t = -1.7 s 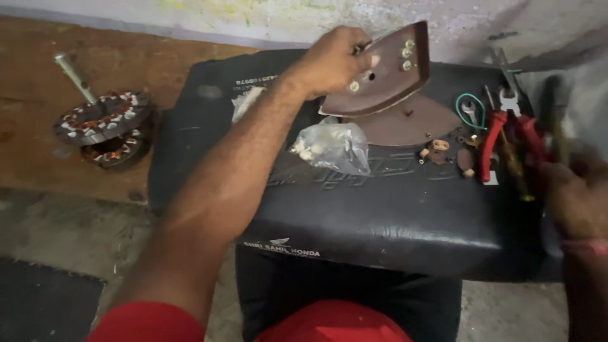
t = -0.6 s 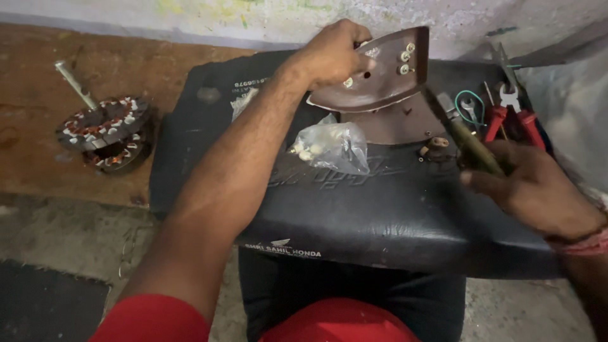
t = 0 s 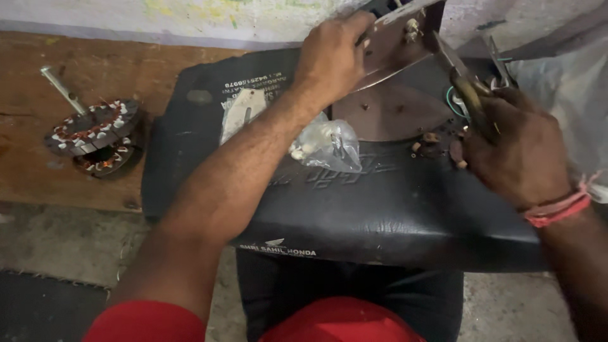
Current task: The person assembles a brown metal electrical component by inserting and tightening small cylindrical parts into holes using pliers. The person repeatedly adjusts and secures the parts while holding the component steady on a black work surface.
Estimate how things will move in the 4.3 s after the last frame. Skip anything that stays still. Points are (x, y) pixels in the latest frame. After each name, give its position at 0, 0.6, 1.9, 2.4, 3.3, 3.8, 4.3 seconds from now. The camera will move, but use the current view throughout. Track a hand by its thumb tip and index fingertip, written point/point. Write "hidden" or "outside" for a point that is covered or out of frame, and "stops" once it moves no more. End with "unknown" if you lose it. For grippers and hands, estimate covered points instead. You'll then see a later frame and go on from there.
brown metal clothes iron cover: (394, 43) (398, 56) (403, 59) stops
olive-handled pliers: (467, 90) (450, 91) (454, 87) (451, 92) stops
left hand: (364, 44)/(373, 22) (361, 54)/(376, 39) (367, 54)/(380, 38) (370, 56)/(384, 40) (368, 54)/(382, 43) stops
right hand: (474, 135)/(478, 109) (448, 129)/(459, 110) (452, 121)/(459, 116) (449, 128)/(453, 122) (441, 132)/(462, 119) (447, 132)/(460, 122) (441, 135)/(463, 112)

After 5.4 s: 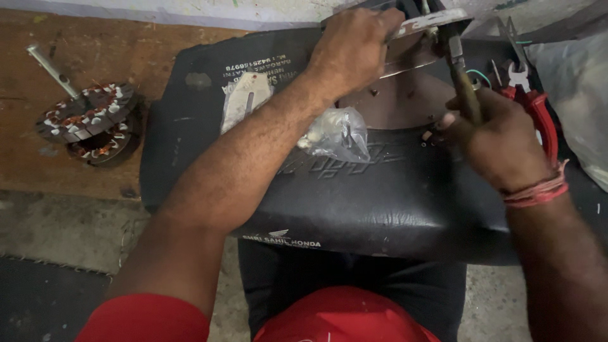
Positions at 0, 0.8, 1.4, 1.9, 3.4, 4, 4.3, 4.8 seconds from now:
right hand: (448, 118)/(455, 108) (446, 120)/(470, 98) (446, 121)/(468, 99) (445, 117)/(466, 108) (439, 120)/(462, 107) (440, 121)/(465, 88) (441, 120)/(460, 97) (441, 120)/(451, 103)

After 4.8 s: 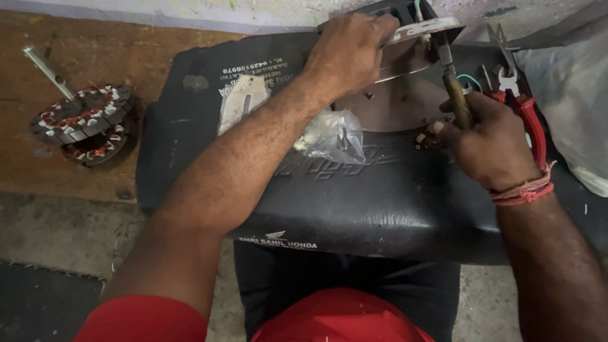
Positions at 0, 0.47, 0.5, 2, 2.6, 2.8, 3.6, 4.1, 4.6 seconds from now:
brown metal clothes iron cover: (409, 50) (408, 50) (408, 50) (408, 46) (404, 46) (405, 46) (394, 57) (389, 58) (394, 56)
olive-handled pliers: (453, 87) (454, 88) (454, 87) (466, 82) (452, 87) (451, 85) (471, 86) (481, 67) (489, 61)
left hand: (371, 41)/(387, 36) (370, 42)/(387, 35) (371, 42)/(388, 33) (375, 36)/(387, 25) (371, 40)/(382, 27) (377, 41)/(382, 26) (402, 41)/(408, 10) (404, 44)/(410, 26) (405, 36)/(412, 23)
right hand: (436, 124)/(446, 108) (439, 123)/(446, 110) (439, 124)/(446, 110) (477, 124)/(482, 112) (442, 127)/(455, 93) (437, 130)/(454, 104) (462, 125)/(469, 94) (483, 116)/(484, 78) (495, 97)/(500, 68)

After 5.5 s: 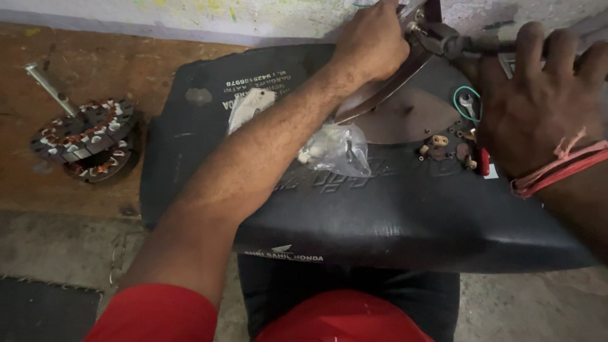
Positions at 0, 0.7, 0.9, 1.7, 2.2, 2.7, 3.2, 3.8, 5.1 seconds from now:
olive-handled pliers: (481, 52) (478, 53) (478, 53) (470, 59) (484, 61) (478, 67) (475, 69) (473, 71) (480, 56)
right hand: (494, 96)/(506, 79) (477, 99)/(488, 64) (472, 89)/(488, 67) (473, 88)/(480, 87) (500, 101)/(516, 74) (485, 104)/(507, 79) (484, 112)/(475, 75) (480, 113)/(467, 73) (496, 89)/(516, 69)

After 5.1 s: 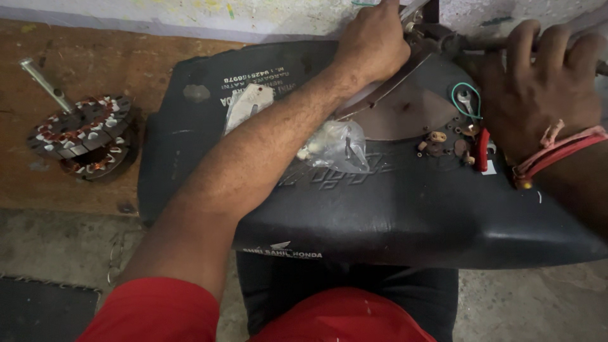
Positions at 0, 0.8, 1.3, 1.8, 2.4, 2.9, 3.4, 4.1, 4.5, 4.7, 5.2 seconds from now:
brown metal clothes iron cover: (400, 61) (401, 60) (389, 56) (381, 57) (370, 58) stops
olive-handled pliers: (480, 52) (482, 54) (513, 110) (509, 117) (526, 77) stops
clear plastic bag of small parts: (335, 146) (335, 146) (335, 146) (335, 146) (335, 146) (324, 134) (314, 132) (320, 126) (330, 128) stops
small white cylindrical bead: hidden hidden hidden hidden hidden hidden hidden hidden (375, 112) (412, 66) hidden
right hand: (496, 85)/(515, 65) (492, 82)/(505, 57) (500, 150)/(524, 133) (495, 156)/(519, 133) (387, 156)/(385, 141) (349, 140)/(355, 135) (337, 143)/(338, 134) (355, 150)/(351, 143) (384, 113)/(376, 105) (417, 63)/(416, 59) (424, 59)/(426, 54)

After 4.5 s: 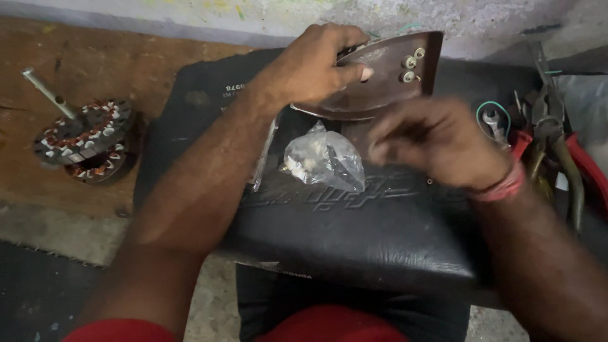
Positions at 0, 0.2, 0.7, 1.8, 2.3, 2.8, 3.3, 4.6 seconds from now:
small white cylindrical bead: (373, 149) (424, 96) hidden hidden hidden (420, 75) (418, 76) hidden
right hand: (384, 151)/(374, 143) (431, 92)/(429, 88) (443, 83)/(447, 77) (427, 82)/(428, 82) (420, 87)/(426, 86) (423, 83)/(428, 75) (485, 132)/(493, 115) (435, 84)/(438, 74)

